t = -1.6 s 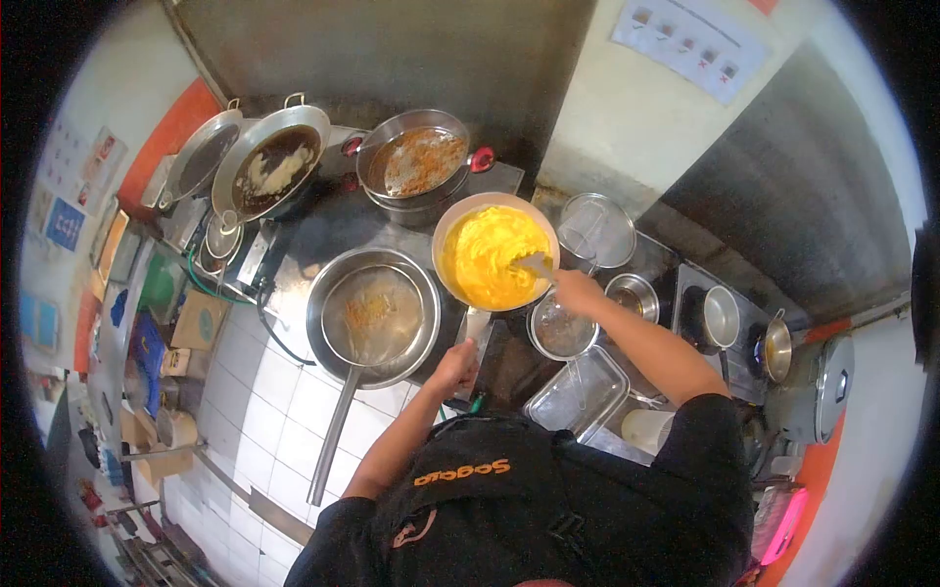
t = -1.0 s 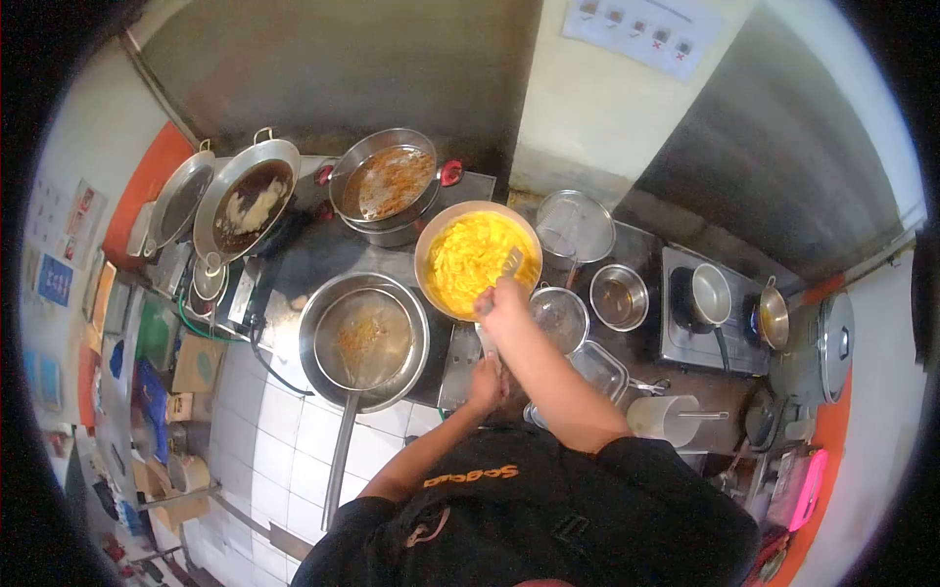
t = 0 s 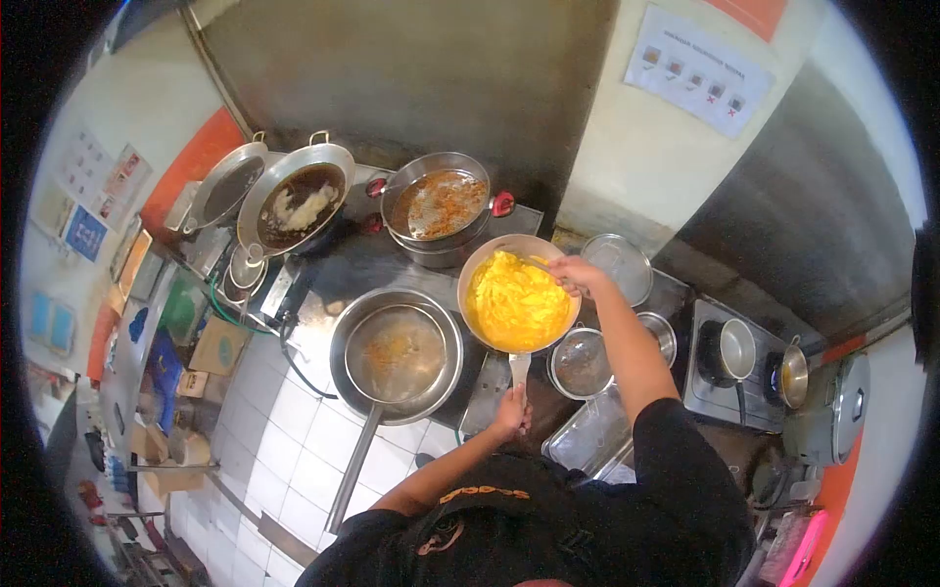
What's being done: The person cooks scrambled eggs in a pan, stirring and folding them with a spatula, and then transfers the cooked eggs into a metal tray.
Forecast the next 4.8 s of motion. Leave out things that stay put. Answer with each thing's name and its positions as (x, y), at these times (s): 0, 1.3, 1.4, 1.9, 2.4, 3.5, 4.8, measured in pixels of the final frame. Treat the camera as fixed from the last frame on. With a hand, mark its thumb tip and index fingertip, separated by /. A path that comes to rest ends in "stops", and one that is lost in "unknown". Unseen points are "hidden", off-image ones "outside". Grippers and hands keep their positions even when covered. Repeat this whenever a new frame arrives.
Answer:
gray slotted spatula: (543, 264) (513, 318) (515, 302) (557, 297) (567, 294) (559, 291) (496, 297)
left hand: (521, 384)/(526, 398) (521, 384)/(526, 400) (519, 384)/(523, 400) (477, 374)/(474, 388) (471, 370)/(466, 387) (470, 367)/(462, 382) (475, 373)/(469, 383)
right hand: (551, 271)/(547, 269) (519, 345)/(519, 331) (525, 324)/(524, 315) (591, 296)/(590, 297) (592, 297)/(582, 292) (584, 258)/(574, 270) (522, 312)/(520, 314)

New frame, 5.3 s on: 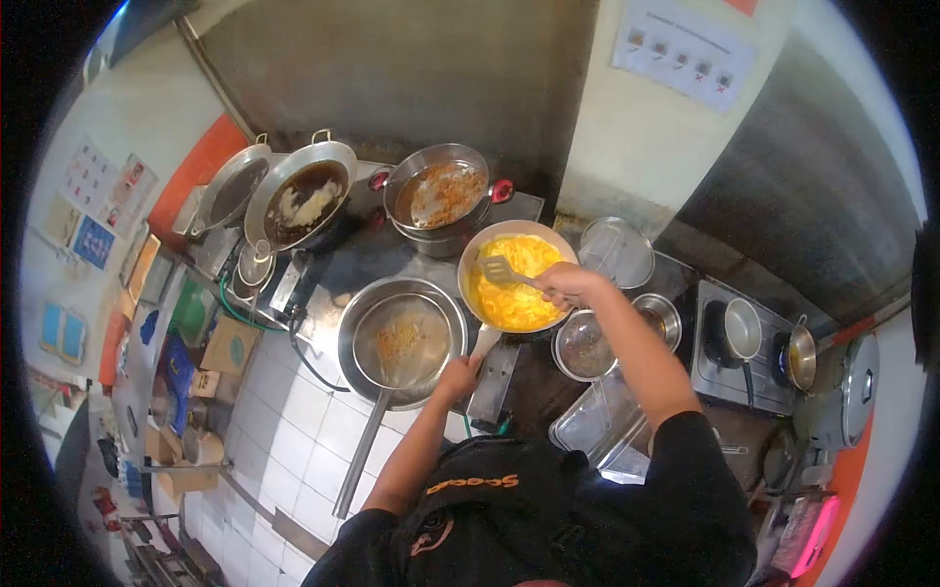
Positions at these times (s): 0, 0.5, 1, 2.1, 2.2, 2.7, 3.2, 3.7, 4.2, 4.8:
gray slotted spatula: (513, 276) (499, 282) (496, 244) (498, 264) (489, 262) (495, 274) (496, 282) (538, 291) (512, 317) (510, 325)
left hand: (478, 356)/(472, 372) (482, 353)/(475, 371) (479, 353)/(473, 368) (479, 351)/(473, 367) (481, 352)/(474, 368) (478, 351)/(473, 368) (480, 352)/(473, 369) (479, 355)/(477, 371) (501, 363)/(501, 377) (515, 366)/(518, 380)
right hand: (538, 285)/(540, 288) (526, 289)/(524, 291) (528, 236)/(516, 234) (528, 254)/(506, 255) (525, 254)/(502, 256) (523, 264)/(500, 267) (532, 275)/(506, 277) (581, 289)/(587, 290) (521, 341)/(525, 340) (535, 339)/(539, 344)

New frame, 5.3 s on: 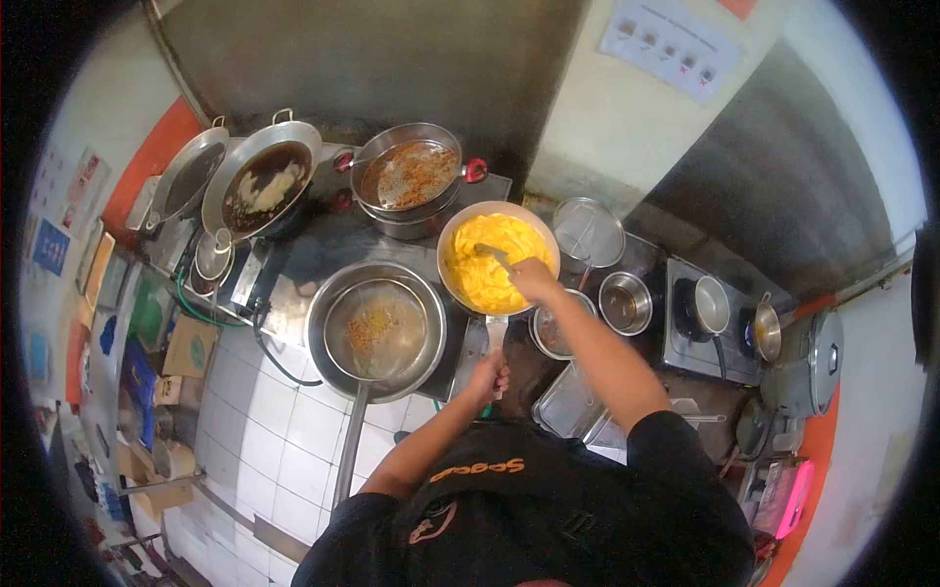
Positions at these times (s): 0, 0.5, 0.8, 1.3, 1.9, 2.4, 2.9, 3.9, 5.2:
gray slotted spatula: (499, 257) (526, 303) (510, 276) (502, 256) (484, 291) (496, 240) (535, 274) (498, 241) (525, 263)
left hand: (500, 349)/(503, 365) (474, 344)/(478, 358) (475, 342)/(477, 358) (475, 342)/(477, 359) (472, 349)/(477, 357) (473, 349)/(478, 359) (475, 347)/(480, 358) (477, 346)/(477, 356) (509, 352)/(507, 364)
right hand: (512, 276)/(511, 273) (546, 318)/(547, 319) (522, 298)/(520, 292) (515, 274)/(516, 274) (493, 309)/(496, 308) (506, 263)/(506, 264) (535, 283)/(536, 281) (519, 248)/(508, 241) (551, 278)/(544, 273)

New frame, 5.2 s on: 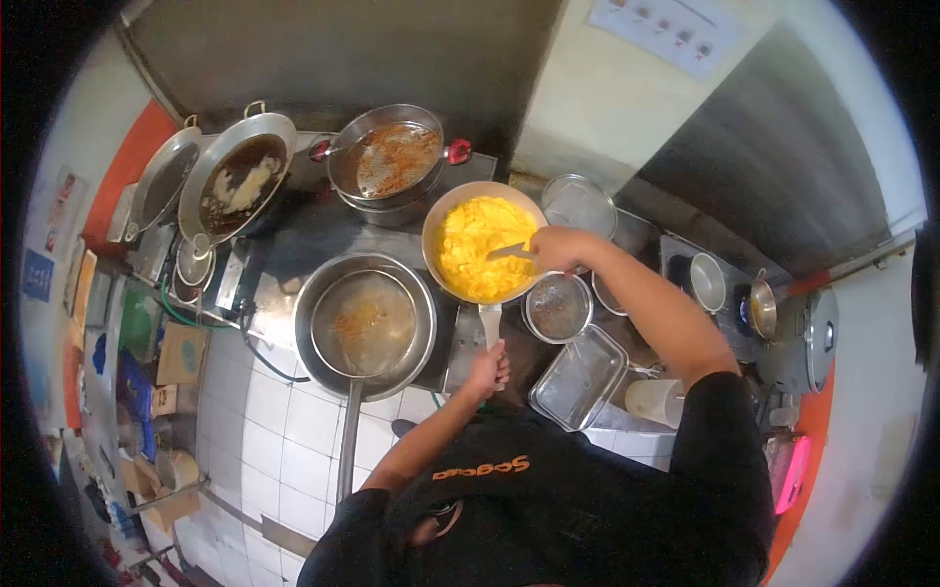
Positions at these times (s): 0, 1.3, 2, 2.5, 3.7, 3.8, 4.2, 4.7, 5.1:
gray slotted spatula: (515, 251) (530, 247) (529, 229) (512, 203) (514, 221) (519, 241) (523, 234) (508, 261) (503, 260)
left hand: (503, 342)/(501, 355) (526, 348)/(528, 358) (510, 340)/(512, 355) (498, 341)/(500, 357) (491, 340)/(492, 353) (488, 341)/(484, 352) (484, 341)/(480, 353) (488, 341)/(485, 352) (491, 338)/(488, 349)
right hand: (545, 266)/(537, 261) (512, 259)/(513, 262) (561, 242)/(563, 246) (518, 188)/(522, 190) (527, 204)/(531, 203) (520, 202)/(524, 203) (515, 197)/(521, 196) (526, 236)/(533, 242) (527, 252)/(532, 261)

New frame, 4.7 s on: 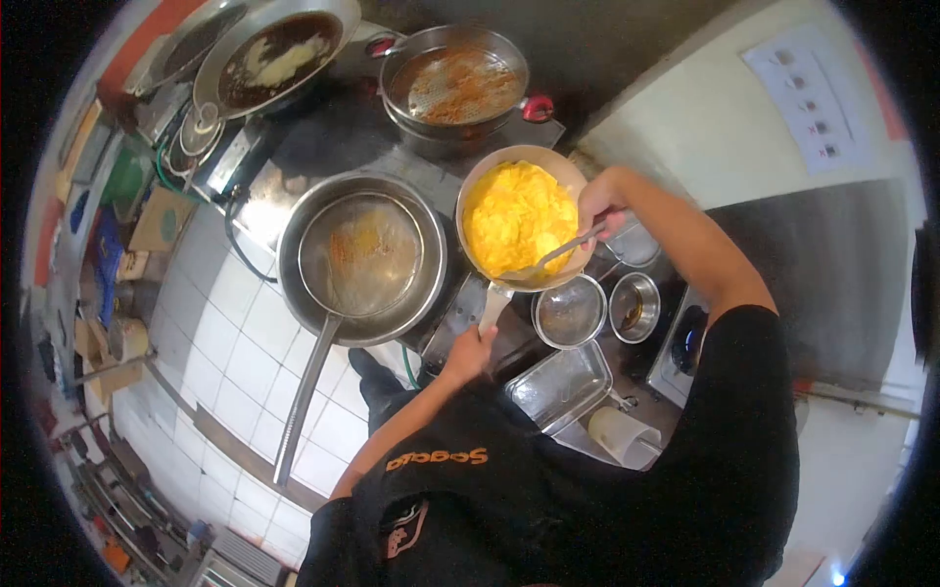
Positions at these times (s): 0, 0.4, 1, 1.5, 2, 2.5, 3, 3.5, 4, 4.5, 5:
gray slotted spatula: (552, 257) (548, 254) (532, 269) (532, 259) (530, 290) (564, 259) (545, 280) (515, 230) (574, 261) (571, 270) (595, 268)
yellow scrambled eggs: (519, 219) (532, 225) (545, 234) (547, 237) (544, 232) (546, 239) (554, 248) (546, 233) (545, 252) (549, 251) (535, 243)
right hand: (583, 240)/(587, 248) (577, 257)/(577, 268) (561, 279)/(556, 290) (569, 278)/(565, 285) (556, 301)/(564, 298) (584, 275)/(584, 286) (581, 301)/(574, 308) (526, 265)/(528, 277) (594, 279)/(578, 288) (596, 307)/(600, 316) (591, 283)/(590, 282)

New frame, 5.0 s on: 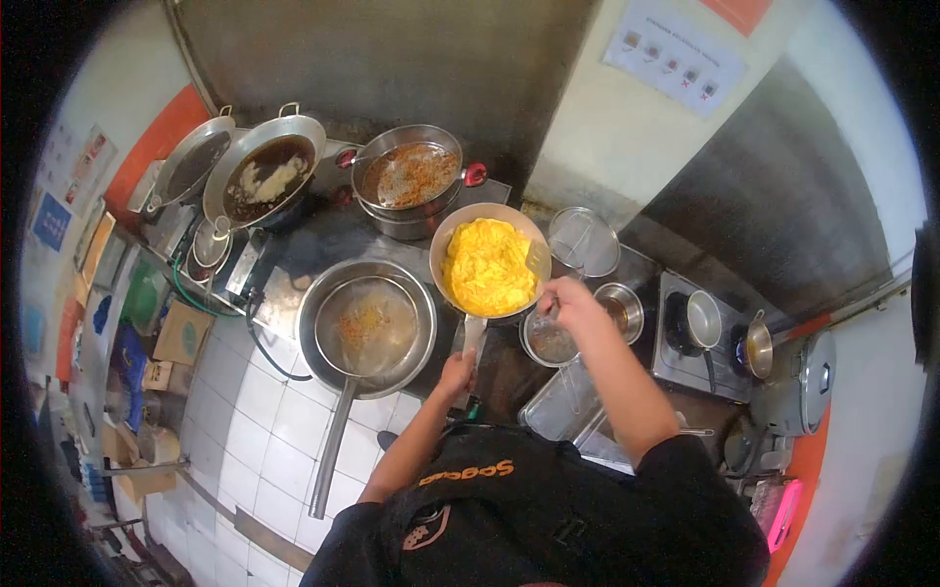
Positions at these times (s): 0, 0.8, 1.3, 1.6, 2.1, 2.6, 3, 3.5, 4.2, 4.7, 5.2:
gray slotted spatula: (542, 271) (505, 260) (529, 235) (504, 226) (501, 268) (515, 308) (508, 248) (514, 271) (498, 243) (502, 289) (471, 246)
right hand: (544, 285)/(542, 283) (532, 285)/(513, 270) (560, 251)/(553, 249) (533, 235)/(519, 230) (525, 291)/(519, 289) (543, 329)/(532, 324) (527, 267)/(529, 272) (540, 288)/(536, 289) (512, 267)/(511, 273) (537, 297)/(536, 303) (465, 266)/(462, 271)

